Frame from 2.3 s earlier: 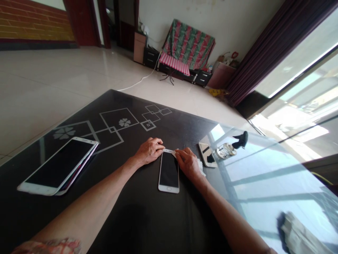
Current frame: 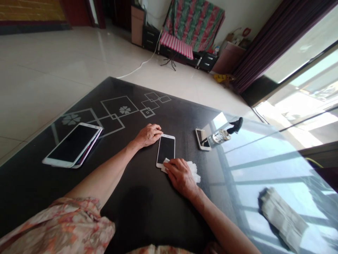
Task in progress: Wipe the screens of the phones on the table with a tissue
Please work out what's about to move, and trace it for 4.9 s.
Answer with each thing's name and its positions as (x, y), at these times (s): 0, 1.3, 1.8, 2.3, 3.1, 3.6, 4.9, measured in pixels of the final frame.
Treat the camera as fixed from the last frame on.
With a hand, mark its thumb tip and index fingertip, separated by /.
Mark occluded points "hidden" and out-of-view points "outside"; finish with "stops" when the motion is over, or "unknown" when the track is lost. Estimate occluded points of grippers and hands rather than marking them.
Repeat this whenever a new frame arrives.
white smartphone with rose-gold back: (166, 150) (168, 149) (167, 137) stops
white tissue: (191, 169) (196, 175) (194, 157) (192, 154) (188, 154) (192, 153) (194, 151)
left hand: (161, 134)/(163, 135) (158, 160)/(161, 155) (160, 148)/(164, 146) (158, 145)/(162, 145) stops
right hand: (169, 170)/(163, 164) (175, 164)/(169, 159) (176, 148)/(169, 145) (173, 148)/(169, 145) (163, 149)/(162, 146) (173, 148)/(170, 147) (170, 150)/(169, 149)

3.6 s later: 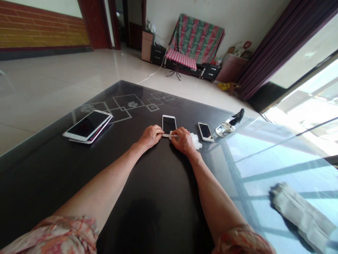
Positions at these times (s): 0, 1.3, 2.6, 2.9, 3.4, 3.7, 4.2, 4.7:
right hand: (175, 136)/(173, 135) (173, 138)/(172, 136) (176, 138)/(174, 138) (171, 138)/(169, 137) (178, 138)/(176, 138) (174, 137)/(173, 137) (166, 136)/(165, 136) (166, 137)/(166, 136)

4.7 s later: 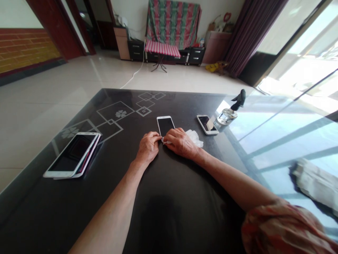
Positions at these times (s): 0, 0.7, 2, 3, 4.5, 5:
white tissue: (193, 137) (194, 135) (204, 134) (189, 133) (182, 128) (189, 135)
left hand: (157, 140)/(164, 139) (157, 140)/(164, 139) (160, 140)/(164, 136) (166, 141)/(158, 130) (164, 140)/(156, 125) (150, 141)/(153, 124)
right hand: (166, 142)/(165, 142) (168, 142)/(167, 141) (179, 139)/(177, 139) (177, 134)/(177, 133) (174, 120)/(172, 119) (177, 127)/(175, 127)

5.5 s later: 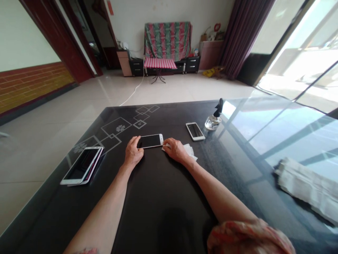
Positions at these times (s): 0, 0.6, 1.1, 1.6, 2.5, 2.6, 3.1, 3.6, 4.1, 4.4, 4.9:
white smartphone with rose-gold back: (150, 141) (145, 142) (145, 141) (155, 140) (155, 138) (154, 138) (155, 137) stops
white tissue: (187, 150) (190, 148) (190, 148) (187, 147) (171, 147) (168, 144) (172, 146) (171, 147) (172, 148) (171, 147) (169, 144)
left hand: (139, 148)/(140, 137) (137, 147)/(136, 137) (136, 147)/(134, 137) (143, 146)/(142, 138) (140, 146)/(142, 137) (140, 146)/(143, 137) (141, 147)/(142, 137) (140, 146)/(142, 137) (140, 144)/(143, 139) (141, 140)/(143, 141) (143, 141)/(144, 141)
right hand: (165, 147)/(163, 146) (171, 141)/(168, 140) (171, 142)/(168, 140) (166, 144)/(163, 145) (148, 146)/(146, 146) (145, 146)/(143, 147) (151, 142)/(150, 142) (148, 146)/(146, 146) (151, 144)/(150, 143) (150, 144)/(150, 143) (146, 144)/(146, 143)

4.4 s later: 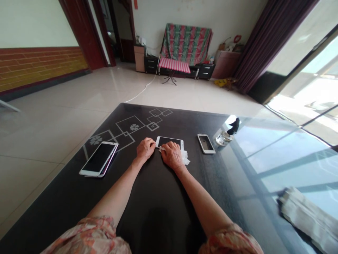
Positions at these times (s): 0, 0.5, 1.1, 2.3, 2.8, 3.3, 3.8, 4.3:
white tissue: (183, 156) (181, 152) (197, 155) (199, 155) (199, 156) (199, 155) (197, 154) (197, 153)
left hand: (154, 144)/(156, 145) (155, 144)/(156, 144) (154, 144)/(156, 145) (159, 148)/(162, 136) (155, 141)/(156, 135) (156, 142)/(157, 135) (155, 139)/(155, 136) (154, 133)/(156, 134)
right hand: (163, 149)/(162, 148) (160, 148)/(159, 147) (177, 150)/(176, 149) (180, 146)/(179, 145) stops

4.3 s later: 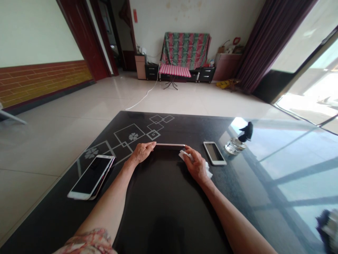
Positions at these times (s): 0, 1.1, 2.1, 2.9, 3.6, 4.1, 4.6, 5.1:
white tissue: (205, 167) (205, 167) (206, 167) (185, 141) stops
right hand: (185, 155)/(184, 155) (185, 155)/(184, 154) (185, 154)/(184, 154) (187, 138)/(186, 136) (183, 140)/(183, 140) stops

